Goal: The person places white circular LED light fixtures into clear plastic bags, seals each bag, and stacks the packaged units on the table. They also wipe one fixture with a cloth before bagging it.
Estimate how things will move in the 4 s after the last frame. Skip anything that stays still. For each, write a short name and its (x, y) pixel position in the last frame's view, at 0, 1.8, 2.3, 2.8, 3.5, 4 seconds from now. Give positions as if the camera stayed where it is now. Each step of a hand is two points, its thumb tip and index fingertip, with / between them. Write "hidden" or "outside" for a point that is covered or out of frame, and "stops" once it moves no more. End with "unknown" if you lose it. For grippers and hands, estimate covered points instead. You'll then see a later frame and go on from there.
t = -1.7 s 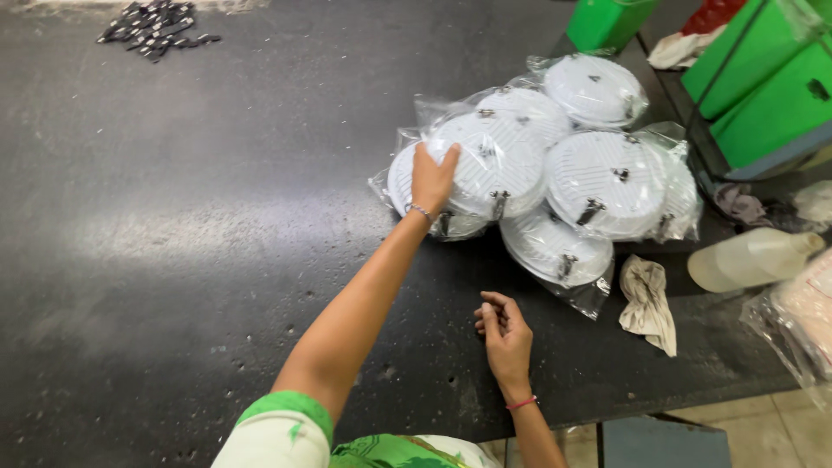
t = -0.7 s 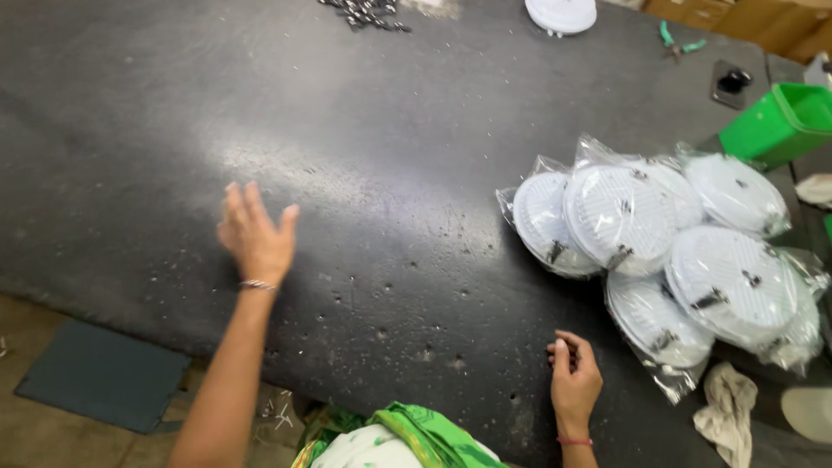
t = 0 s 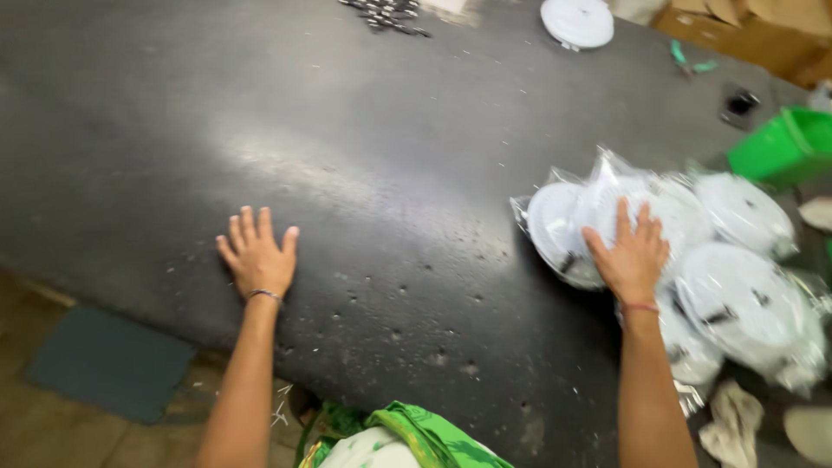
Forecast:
left hand: (294, 229)/(261, 207) (339, 187)/(314, 162) (304, 180)/(286, 147) (302, 177)/(287, 143) (297, 163)/(284, 134) (301, 163)/(289, 132)
right hand: (586, 230)/(628, 198) (482, 297)/(495, 285) (471, 341)/(510, 339) (480, 341)/(511, 338) (483, 331)/(505, 327) (488, 338)/(500, 332)

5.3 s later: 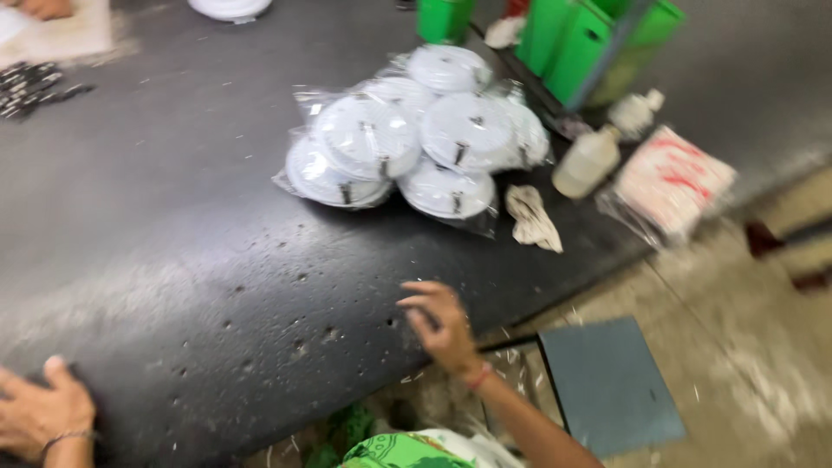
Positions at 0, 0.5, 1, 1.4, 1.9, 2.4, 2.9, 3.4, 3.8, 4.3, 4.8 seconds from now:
red-printed pack of plastic bags: (670, 185) (670, 185) (670, 185) (670, 185) (670, 185) (670, 185) (670, 185) (670, 185) (670, 185) (669, 178) (682, 164)
left hand: (59, 355)/(3, 373) (98, 352)/(37, 364) (96, 349)/(35, 362) (118, 337)/(65, 337) (645, 362)/(695, 314) (629, 279)/(642, 251) (637, 321)/(643, 298) (660, 434)/(671, 404) (466, 364)/(467, 336) (487, 326)/(489, 313) (562, 289)/(557, 284)
right hand: (413, 311)/(406, 303) (498, 257)/(496, 244) (498, 254)/(497, 246) (486, 261)/(485, 248) (483, 263)/(482, 252) (489, 250)/(486, 243) (488, 252)/(485, 247) (492, 256)/(488, 248) (611, 239)/(625, 222) (616, 215)/(627, 206) (627, 227)/(625, 217)

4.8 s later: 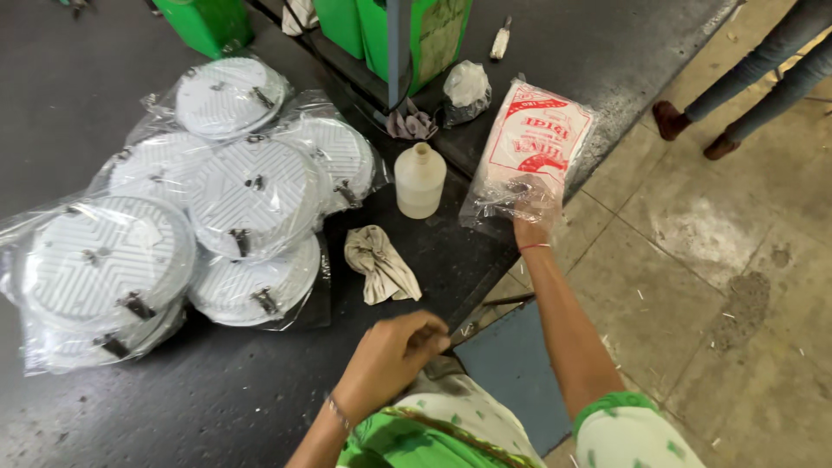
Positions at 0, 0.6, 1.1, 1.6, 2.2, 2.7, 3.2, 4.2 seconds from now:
red-printed pack of plastic bags: (534, 149) (542, 131) (544, 134) (542, 138) (543, 141) (533, 147) (525, 156) (529, 152)
clear plastic bag: hidden hidden hidden hidden hidden (491, 247) (519, 351) (545, 355)
left hand: (443, 344)/(440, 332) (499, 229)/(504, 218) (503, 231)/(510, 204) (509, 239)/(515, 207) (513, 238)/(520, 219) (519, 242)/(529, 217) (515, 234)/(519, 224) (504, 231)/(502, 226)
right hand: (520, 196)/(515, 185) (518, 211)/(526, 196) (526, 211)/(543, 198) (525, 210)/(537, 204) (530, 215)/(540, 206) (504, 266)/(506, 262) (610, 333)/(592, 340) (624, 275)/(619, 280)

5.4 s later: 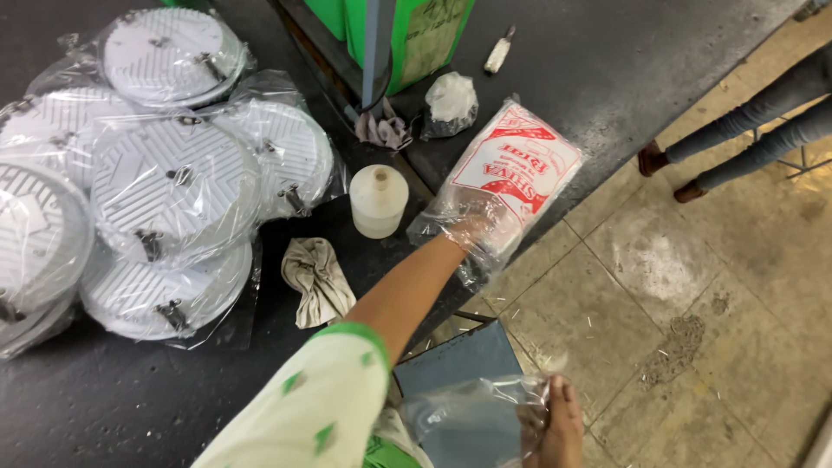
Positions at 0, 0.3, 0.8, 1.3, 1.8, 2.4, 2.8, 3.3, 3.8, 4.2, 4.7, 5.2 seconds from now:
clear plastic bag: (474, 419) (445, 395) (193, 431) outside outside outside outside outside outside outside outside outside
white round LED fixture: hidden hidden hidden outside outside outside outside outside (25, 418) outside stops
crumpled off-white cloth: (316, 281) (316, 281) (316, 281) (316, 281) (316, 281) (316, 281) (316, 281) (316, 281) (316, 281) (316, 281) (316, 281) (361, 240)
left hand: (495, 213)/(497, 201) (442, 274)/(446, 264) (51, 404)/(73, 385) outside outside outside outside outside outside outside outside outside
right hand: (557, 380)/(547, 381) (516, 312)/(514, 317) (221, 374)/(218, 345) outside outside outside outside outside (123, 429)/(134, 436) unknown

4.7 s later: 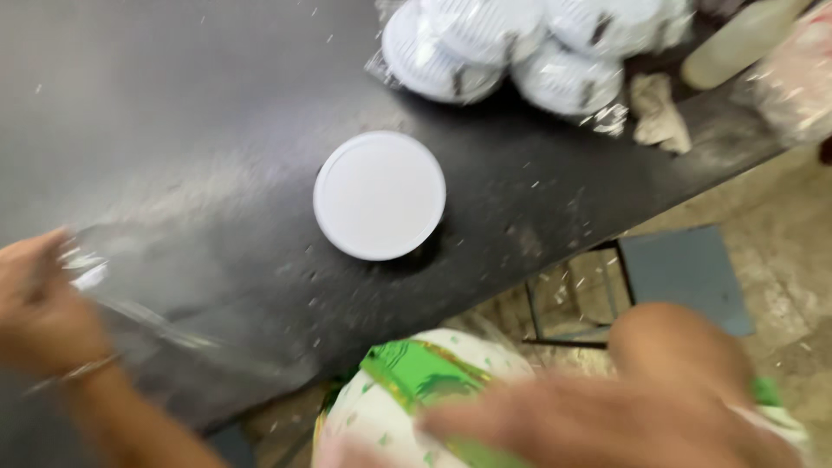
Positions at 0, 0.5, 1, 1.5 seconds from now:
clear plastic bag: (175, 319) (258, 338) (259, 324) (252, 330)
crumpled off-white cloth: (659, 112) (630, 110) (712, 64) (742, 23)
left hand: (88, 245)/(84, 236) (269, 252)/(262, 247) (266, 253)/(264, 255) (259, 258)/(255, 258)
right hand: (429, 454)/(371, 431) (627, 106)/(625, 84) (721, 42)/(709, 49) (738, 18)/(752, 9)

